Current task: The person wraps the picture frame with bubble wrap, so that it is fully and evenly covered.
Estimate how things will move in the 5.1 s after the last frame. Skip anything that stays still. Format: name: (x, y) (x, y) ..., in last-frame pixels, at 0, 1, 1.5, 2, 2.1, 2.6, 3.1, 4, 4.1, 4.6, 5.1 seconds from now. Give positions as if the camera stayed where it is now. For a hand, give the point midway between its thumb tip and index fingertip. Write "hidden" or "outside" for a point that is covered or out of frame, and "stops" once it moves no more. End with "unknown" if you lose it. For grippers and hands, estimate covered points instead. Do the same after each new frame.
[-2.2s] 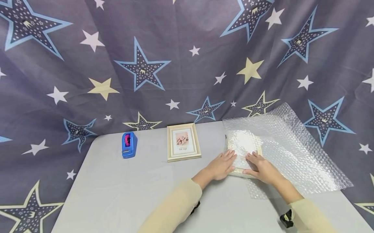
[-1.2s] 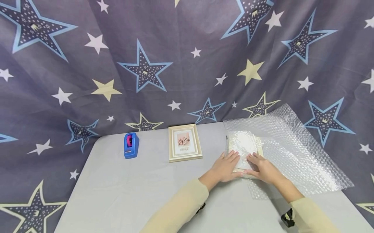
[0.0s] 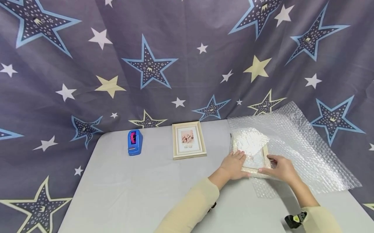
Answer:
bubble wrap sheet: (273, 155) (273, 156) (273, 156) (274, 156) (274, 156) (275, 156) (275, 156) (268, 152) (265, 151) (250, 151) (250, 151)
right hand: (260, 163) (261, 167) (261, 166) (265, 164) (269, 163) (296, 161) (309, 167) (292, 153) (286, 150) (250, 149) (246, 154)

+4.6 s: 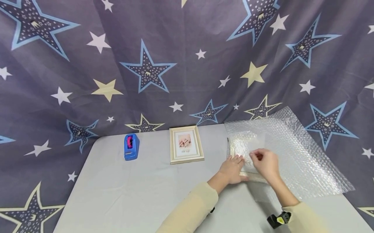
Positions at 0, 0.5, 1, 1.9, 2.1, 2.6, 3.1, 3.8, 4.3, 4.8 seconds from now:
cream picture frame: (247, 157) (247, 157) (247, 158) (246, 157) (245, 157) (246, 157) (246, 158) (248, 158) (233, 156) (228, 158)
bubble wrap sheet: (248, 156) (247, 156) (248, 157) (247, 156) (246, 156) (247, 156) (247, 156) (248, 157) (233, 155) (228, 157)
left hand: (243, 168) (243, 168) (244, 166) (239, 163) (236, 157) (237, 157) (235, 162) (234, 161) (221, 160) (217, 164)
right hand: (248, 153) (243, 158) (247, 155) (245, 159) (244, 160) (239, 162) (240, 163) (260, 160) (246, 157) (241, 158)

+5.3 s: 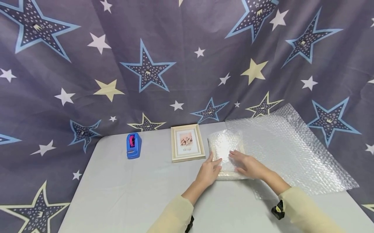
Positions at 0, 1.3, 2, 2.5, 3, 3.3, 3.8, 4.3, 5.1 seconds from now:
left hand: (217, 162) (159, 148) (125, 150) (126, 151) (127, 151) (126, 151) (125, 148) (128, 147) (119, 150)

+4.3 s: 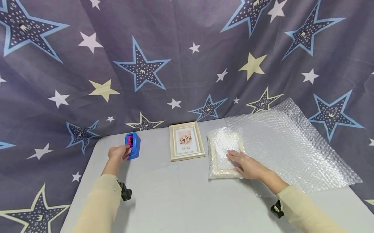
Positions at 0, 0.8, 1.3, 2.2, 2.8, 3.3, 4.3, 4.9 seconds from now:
strip of clear tape: hidden (124, 147) (122, 150) (127, 153) (128, 155) (129, 158) (129, 158) (126, 159)
left hand: (126, 147) (116, 150) (114, 151) (120, 160) (124, 161) (125, 163) (126, 164) (121, 165)

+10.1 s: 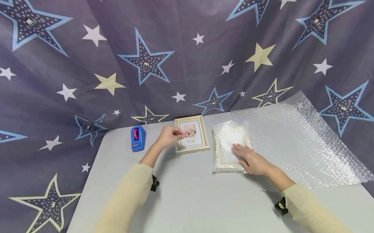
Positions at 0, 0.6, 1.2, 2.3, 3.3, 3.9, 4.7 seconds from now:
strip of clear tape: (183, 137) (219, 137) (227, 139) (230, 139) hidden hidden hidden
left hand: (181, 136) (214, 136) (222, 139) (224, 136) (217, 141) (218, 144) (223, 145)
right hand: (231, 155) (232, 155) (231, 155) (232, 155) (231, 155) (232, 153) (228, 146)

